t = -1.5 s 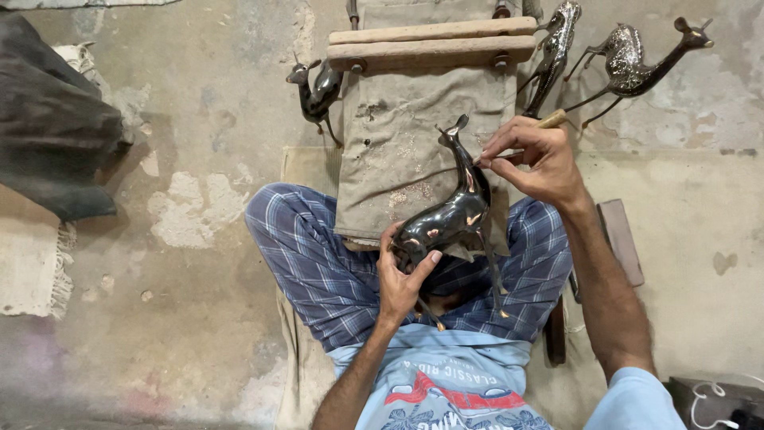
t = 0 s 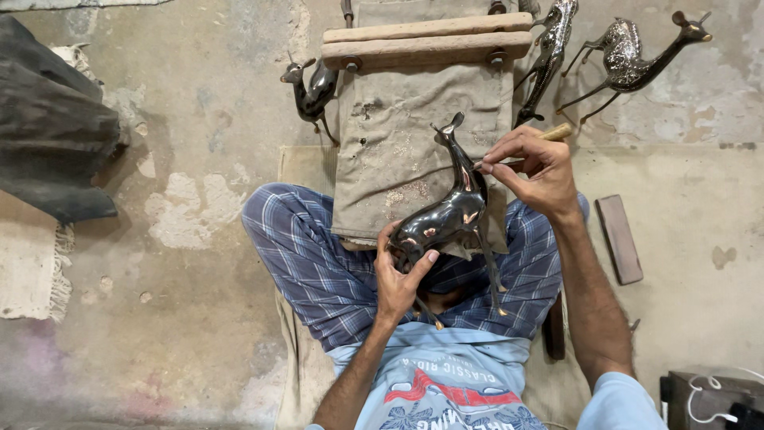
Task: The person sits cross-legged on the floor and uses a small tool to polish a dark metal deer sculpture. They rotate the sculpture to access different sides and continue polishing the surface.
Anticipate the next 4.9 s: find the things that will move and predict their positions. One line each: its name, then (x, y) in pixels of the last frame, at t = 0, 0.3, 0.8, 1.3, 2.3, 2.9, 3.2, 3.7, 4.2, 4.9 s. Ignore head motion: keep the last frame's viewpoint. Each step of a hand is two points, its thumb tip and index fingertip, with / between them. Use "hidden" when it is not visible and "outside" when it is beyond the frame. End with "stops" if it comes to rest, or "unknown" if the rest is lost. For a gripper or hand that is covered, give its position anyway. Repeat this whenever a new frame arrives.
small wooden-handled polishing tool: (524, 147) (527, 152) (527, 159) (532, 173) (537, 197) (537, 210) (535, 215) (532, 223) (529, 231) (526, 233)
right hand: (489, 166)/(490, 158) (492, 172)/(492, 167) (492, 175)/(493, 168) (495, 183)/(494, 177) (495, 196)/(499, 189) (495, 200)/(499, 192) (495, 204)/(497, 196) (491, 209)/(497, 202) (490, 218)/(496, 211) (488, 224)/(491, 215)

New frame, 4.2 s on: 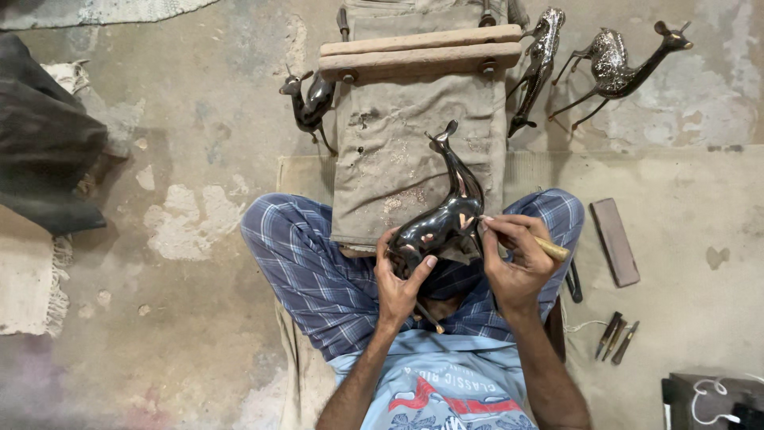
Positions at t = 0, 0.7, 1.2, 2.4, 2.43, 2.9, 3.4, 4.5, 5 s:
glossy black metal deer sculpture: (445, 223) (445, 222) (443, 221) (474, 218) (476, 219) (458, 212) (451, 207) (454, 200) (455, 201)
small wooden-handled polishing tool: (525, 236) (522, 239) (522, 236) (554, 205) (557, 203) (487, 146) (478, 122) (505, 169) (503, 169)
left hand: (432, 258)/(406, 229) (432, 258)/(404, 227) (430, 258)/(404, 228) (449, 287)/(435, 253) (454, 287)/(441, 253) (478, 287)/(463, 227) (412, 269)/(385, 235) (419, 245)/(402, 226) (417, 246)/(402, 220)
right hand: (486, 225)/(492, 218) (485, 230)/(487, 222) (483, 229)/(487, 223) (528, 233)/(526, 211) (530, 229)/(527, 208) (493, 167)/(476, 164) (466, 147)/(444, 137) (468, 166)/(467, 156) (467, 165)/(467, 156)

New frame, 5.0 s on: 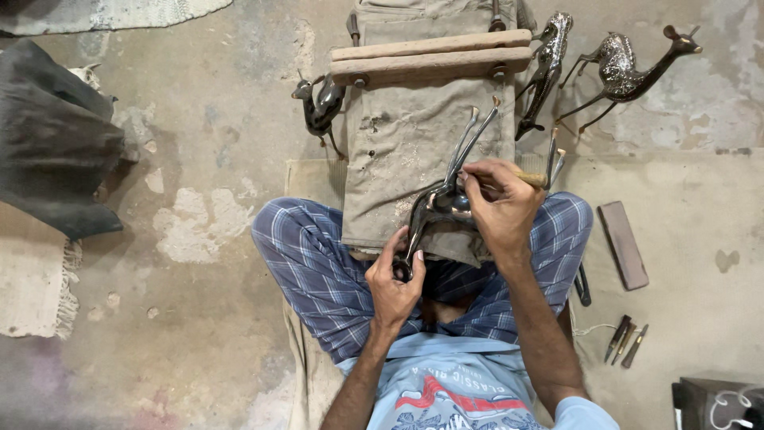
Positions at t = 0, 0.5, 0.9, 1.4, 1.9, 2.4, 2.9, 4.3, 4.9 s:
right hand: (468, 173)/(468, 163) (469, 170)/(470, 161) (466, 175)/(464, 169) (464, 179)/(463, 172) (462, 183)/(461, 173) (467, 174)/(467, 167) (466, 175)/(465, 169) (462, 179)/(462, 173) (464, 187)/(458, 182)

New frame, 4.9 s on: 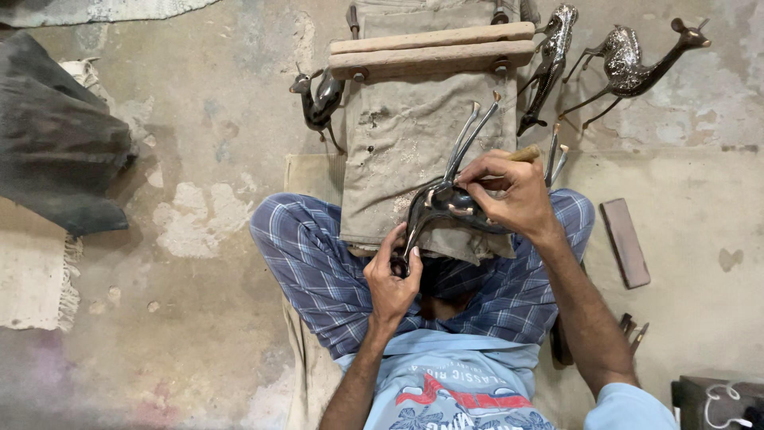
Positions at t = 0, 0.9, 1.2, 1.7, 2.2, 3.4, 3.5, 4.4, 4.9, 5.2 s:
glossy black metal deer sculpture: (455, 204) (454, 205) (458, 205) (454, 185) (466, 170) stops
small wooden-handled polishing tool: (497, 168) (495, 164) (510, 151) (564, 178) (541, 157) (530, 145) (529, 143) (529, 143) (532, 149) (532, 157)
left hand: (415, 250)/(401, 223) (413, 250)/(400, 223) (416, 253)/(399, 223) (383, 193)/(376, 182) (403, 158)/(395, 154) stops
right hand: (467, 183)/(460, 178) (466, 183)/(459, 177) (477, 166)/(471, 163) (524, 178)/(525, 171) (501, 162)/(502, 151) (488, 156)/(490, 147) (488, 152)/(491, 145) (491, 157)/(491, 149) (495, 167)/(495, 160) (493, 169)/(493, 161)

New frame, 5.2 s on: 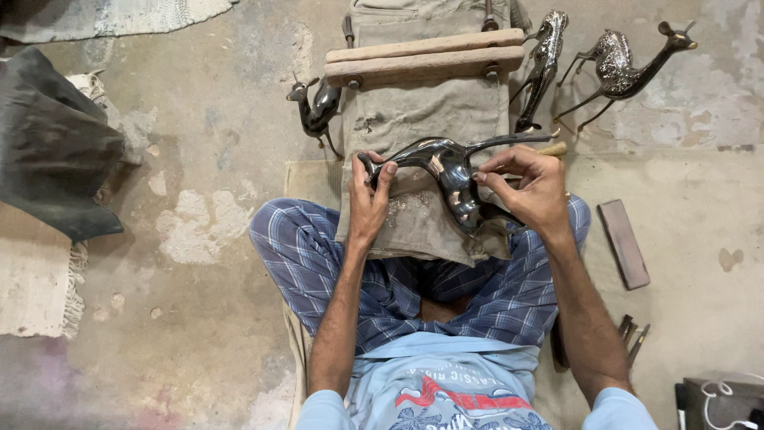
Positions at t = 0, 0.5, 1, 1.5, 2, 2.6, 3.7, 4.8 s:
small wooden-handled polishing tool: (521, 162) (526, 183) (526, 188) (523, 183) (522, 162) (517, 166) (514, 164) (512, 153)
right hand: (482, 174)/(482, 167) (487, 186)/(487, 182) (489, 191)/(489, 186) (489, 198)/(482, 193) (489, 163)/(488, 152) (480, 162)/(483, 153) (476, 165)/(478, 157) (476, 167)/(475, 157)

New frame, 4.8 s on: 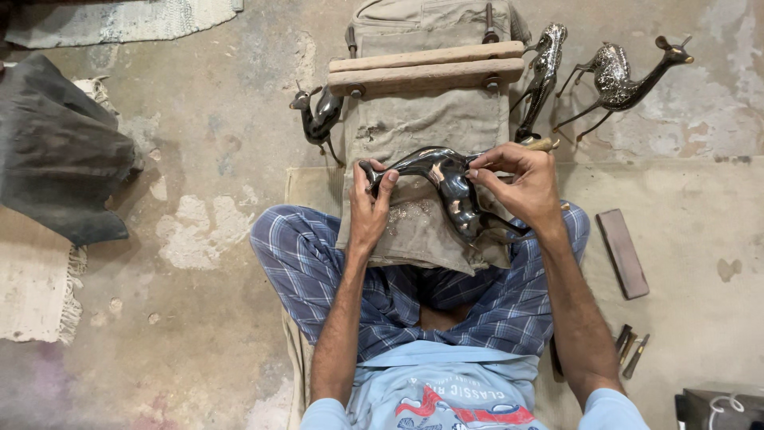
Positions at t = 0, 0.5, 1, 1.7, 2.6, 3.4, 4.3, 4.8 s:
small wooden-handled polishing tool: (511, 158) (513, 161) (515, 164) (517, 179) (519, 190) (516, 189) (504, 130) (501, 131)
right hand: (476, 171)/(474, 161) (477, 179)/(477, 170) (480, 180)/(479, 171) (481, 190)/(482, 184) (483, 199)/(482, 191) (484, 205)/(480, 198) (480, 154)/(473, 150) (475, 159)/(470, 158)

